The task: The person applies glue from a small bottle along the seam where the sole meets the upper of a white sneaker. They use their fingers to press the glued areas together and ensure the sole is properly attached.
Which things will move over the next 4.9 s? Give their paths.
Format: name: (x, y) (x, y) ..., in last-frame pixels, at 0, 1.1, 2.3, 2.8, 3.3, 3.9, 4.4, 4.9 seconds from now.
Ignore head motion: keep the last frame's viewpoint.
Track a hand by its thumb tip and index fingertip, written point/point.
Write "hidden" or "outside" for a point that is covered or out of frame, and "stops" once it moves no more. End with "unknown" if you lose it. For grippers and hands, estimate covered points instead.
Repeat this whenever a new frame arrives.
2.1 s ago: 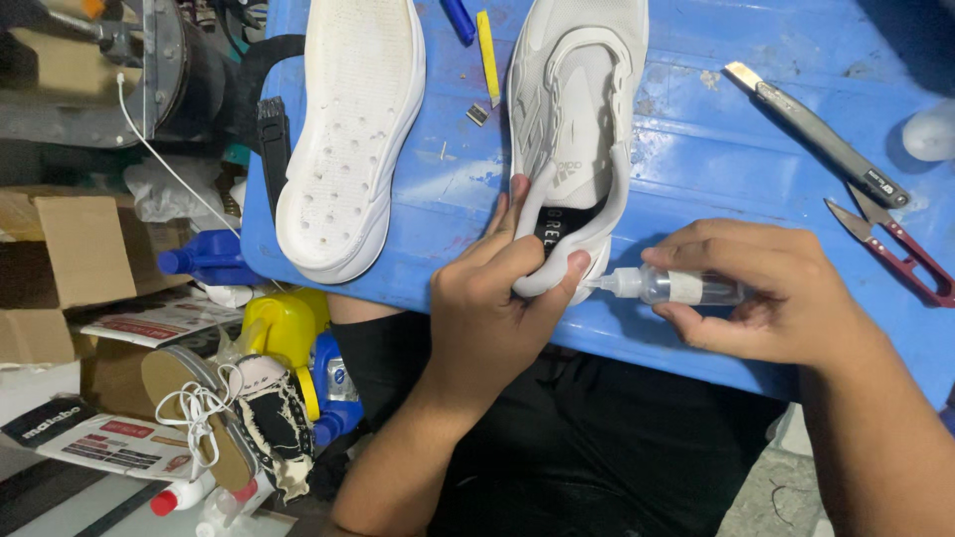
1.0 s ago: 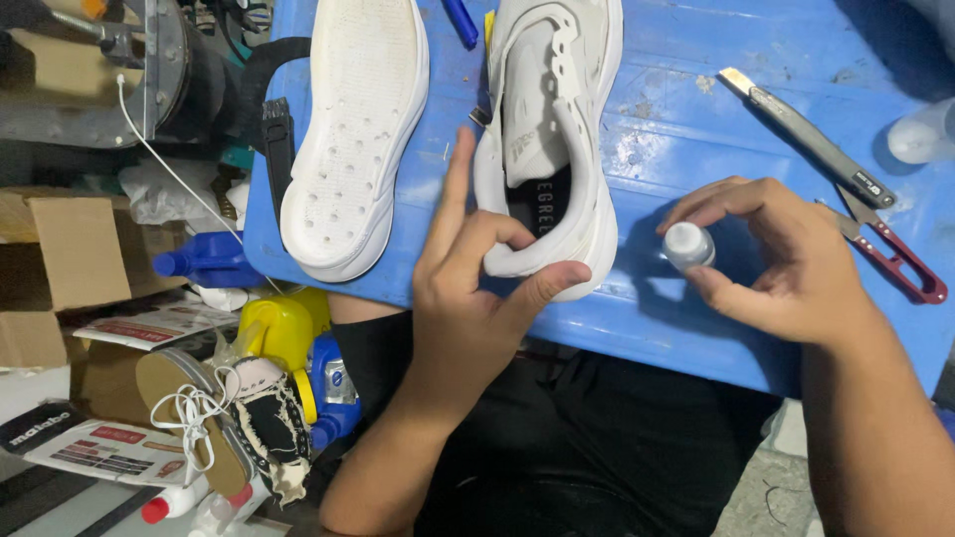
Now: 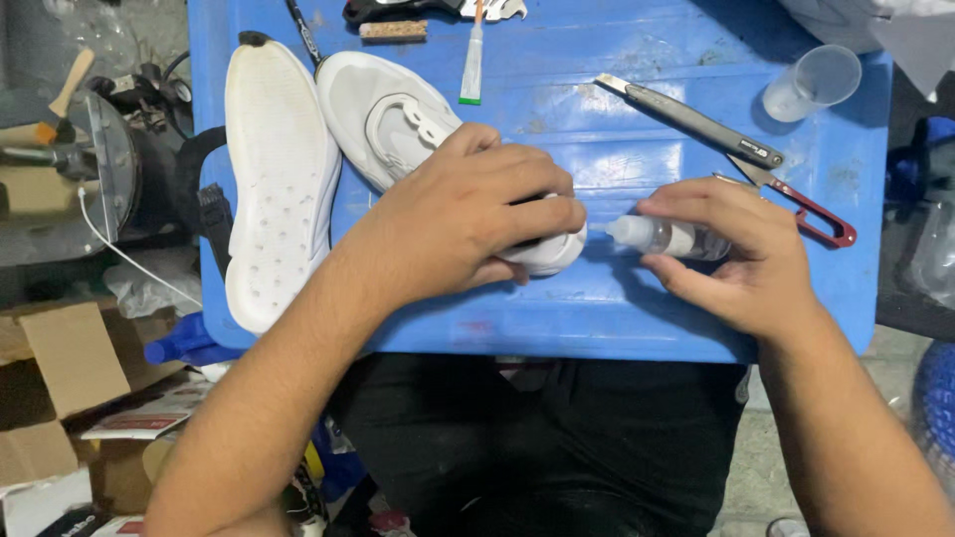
small clear glue bottle: (671, 239) (649, 237) (662, 246) (655, 244) (650, 253) (655, 251) (648, 257) (645, 255)
left hand: (523, 281)/(573, 225) (533, 248)/(551, 234) (582, 199)/(554, 196) (567, 190)/(552, 178) (566, 186)/(555, 180) (563, 182)/(552, 179) (555, 182)/(545, 181) (554, 183)/(546, 182)
right hand: (651, 263)/(651, 209) (631, 257)/(638, 210) (639, 265)/(650, 222) (633, 259)/(641, 214) (629, 268)/(631, 221) (633, 265)/(639, 221) (629, 271)/(632, 226) (629, 269)/(632, 225)

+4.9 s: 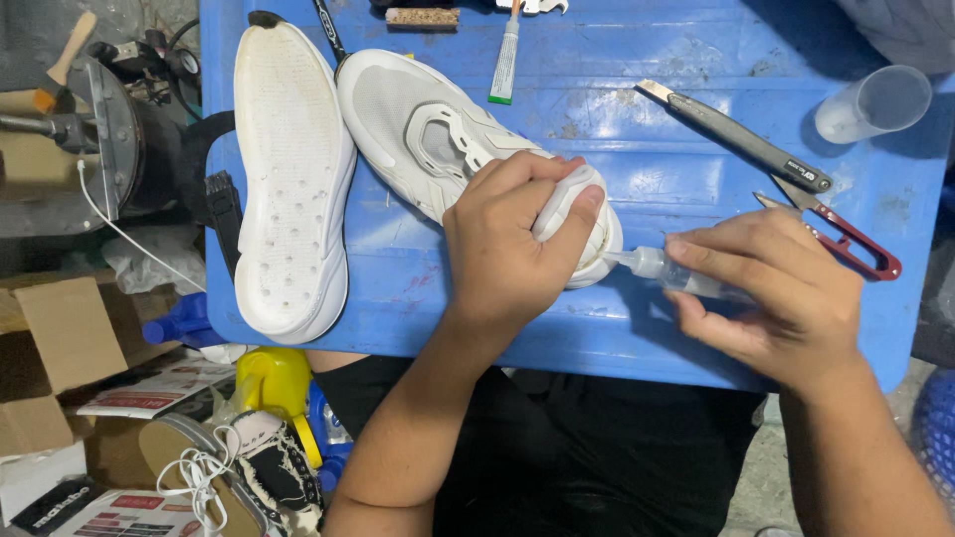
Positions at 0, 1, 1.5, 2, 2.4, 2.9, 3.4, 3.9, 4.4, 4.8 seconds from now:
white sneaker: (475, 161) (470, 155) (472, 170) (478, 170) (478, 171) (478, 169) (479, 169) (477, 159) (509, 199) (470, 245)
small clear glue bottle: (686, 274) (704, 221) (679, 239) (665, 244) (659, 250) (660, 245) (659, 246) (762, 208) (818, 204) (710, 218)
left hand: (593, 191)/(583, 187) (586, 309)/(634, 173) (604, 319)/(558, 272) (602, 290)/(550, 266) (596, 284)/(544, 263) (594, 281)/(538, 265) (593, 279)/(536, 263) (586, 283)/(546, 213) (677, 185)/(593, 166) (592, 195)/(530, 189)
right hand: (666, 287)/(675, 241) (700, 245)/(703, 190) (696, 259)/(686, 211) (676, 258)/(665, 221) (681, 260)/(661, 228) (682, 248)/(661, 220) (684, 250)/(662, 219) (747, 230)/(796, 179) (796, 226)/(874, 186) (685, 251)/(716, 181)

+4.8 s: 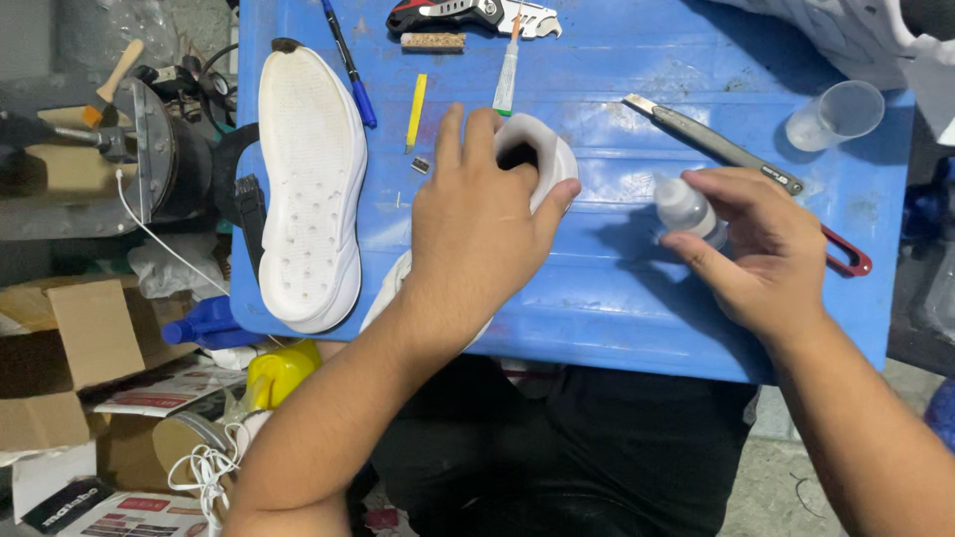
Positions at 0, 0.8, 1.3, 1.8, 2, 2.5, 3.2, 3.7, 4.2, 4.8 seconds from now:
small clear glue bottle: (689, 213) (650, 188) (642, 201) (641, 206) (640, 212) (638, 216) (642, 210) (639, 215) (648, 229) (618, 218)
left hand: (585, 187)/(531, 184) (565, 165)/(531, 151) (567, 169)/(529, 164) (565, 164)/(532, 166) (566, 164)/(533, 163) (570, 163)/(536, 159) (556, 185)/(544, 162) (554, 182)/(541, 166) (556, 192)/(525, 159) (533, 181)/(507, 172)
right hand: (668, 244)/(694, 181) (634, 207)/(643, 160) (624, 217)/(631, 174) (622, 224)/(632, 182) (618, 231)/(628, 187) (623, 234)/(629, 192) (624, 228)/(632, 186) (619, 230)/(631, 188) (629, 250)/(636, 201) (600, 239)/(608, 190)

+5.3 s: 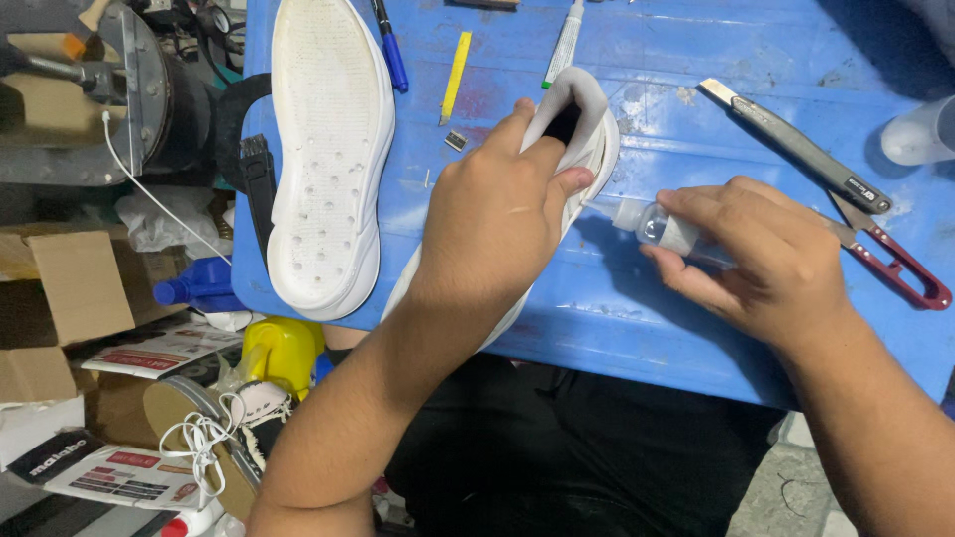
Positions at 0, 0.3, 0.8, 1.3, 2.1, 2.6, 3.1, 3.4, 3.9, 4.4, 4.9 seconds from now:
white sneaker: (510, 212) (509, 215) (508, 213) (513, 218) (505, 218) (509, 224) (550, 270) (553, 268) (571, 289) (589, 284) (592, 283)
small clear glue bottle: (671, 230) (666, 233) (673, 229) (670, 235) (657, 242) (678, 229) (707, 191) (700, 193) (679, 171) (668, 162) (666, 164)
left hand: (588, 172)/(557, 160) (585, 170)/(555, 160) (592, 175)/(556, 147) (560, 197)/(552, 171) (559, 192)/(549, 171) (562, 191)/(547, 141) (468, 263)/(513, 149) (549, 176)/(580, 167) (549, 212)/(561, 212) (554, 210)/(550, 215) (553, 218)/(546, 224)
right hand: (650, 248)/(664, 196) (644, 252)/(659, 201) (649, 254)/(663, 196) (647, 258)/(663, 201) (636, 257)/(648, 209) (654, 246)/(671, 192) (694, 217)/(714, 164) (682, 220)/(700, 158) (691, 200)/(675, 141) (693, 173)/(670, 130) (697, 168)/(665, 132)

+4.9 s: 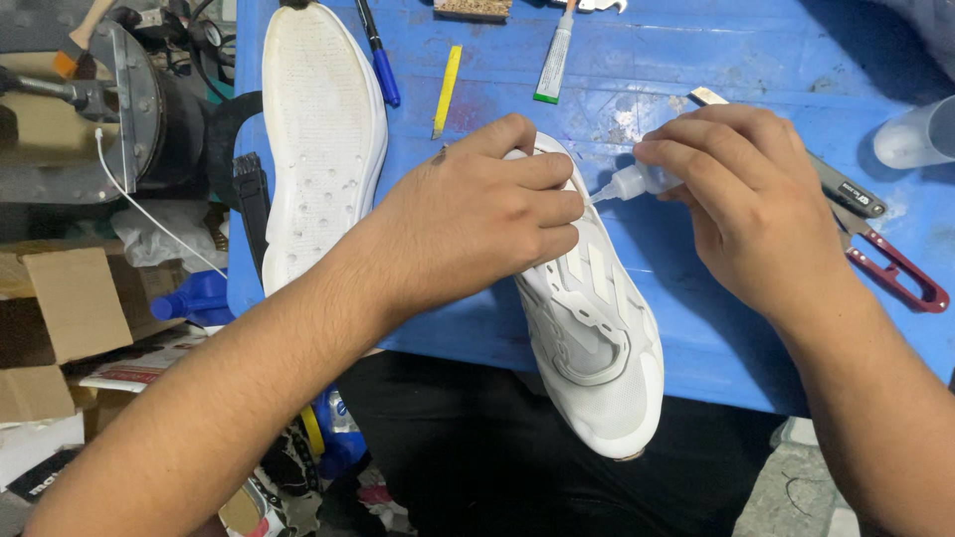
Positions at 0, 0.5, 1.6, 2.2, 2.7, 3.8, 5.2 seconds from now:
white sneaker: (579, 294) (580, 293) (565, 296) (565, 297) (561, 297) (526, 303) (537, 297)
small clear glue bottle: (646, 179) (652, 195) (632, 210) (624, 206) (618, 201) (648, 165) (648, 165)
left hand: (539, 231)/(533, 237) (532, 226)/(539, 230) (545, 281)/(564, 265) (551, 279)/(551, 275) (545, 286)/(543, 283) (496, 310)/(498, 257) (514, 314)/(517, 287)
right hand: (678, 179)/(645, 146) (686, 208)/(655, 164) (663, 204)/(630, 175) (657, 196)/(623, 173) (654, 201)/(623, 172) (575, 393)/(617, 264) (627, 343)/(694, 236)

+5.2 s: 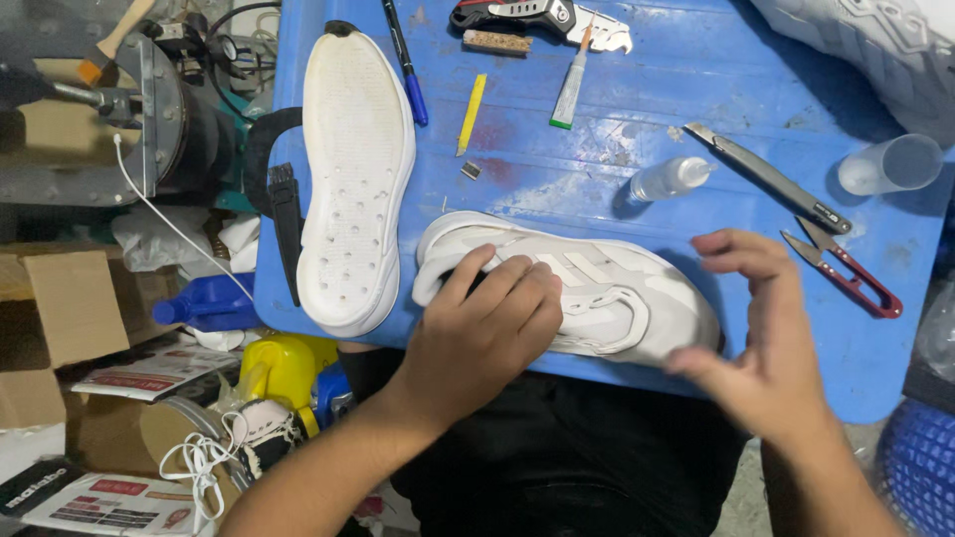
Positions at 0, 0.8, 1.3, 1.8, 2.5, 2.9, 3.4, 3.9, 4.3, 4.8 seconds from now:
white sneaker: (567, 294) (564, 247) (539, 177) (546, 175) (548, 174) (549, 173) (544, 173) stops
small clear glue bottle: (666, 180) (688, 207) (678, 235) (663, 243) (657, 248) (655, 249) (651, 260) (668, 241) (657, 246) (652, 259)
left hand: (548, 308)/(551, 284) (626, 323)/(559, 256) (581, 265)/(524, 211) (567, 248)/(531, 239) (563, 241)/(532, 229) (561, 238)/(532, 233) (565, 234)/(532, 227) (579, 229)/(537, 206) (565, 222)/(536, 210) (561, 218)/(530, 214)
right hand: (645, 335)/(704, 241) (663, 236)/(682, 186) (658, 260)/(676, 204) (648, 272)/(649, 222) (645, 276)/(646, 229) (645, 277)/(645, 231) (641, 285)/(640, 242) (655, 267)/(655, 219) (644, 271)/(642, 226) (642, 286)/(640, 242)

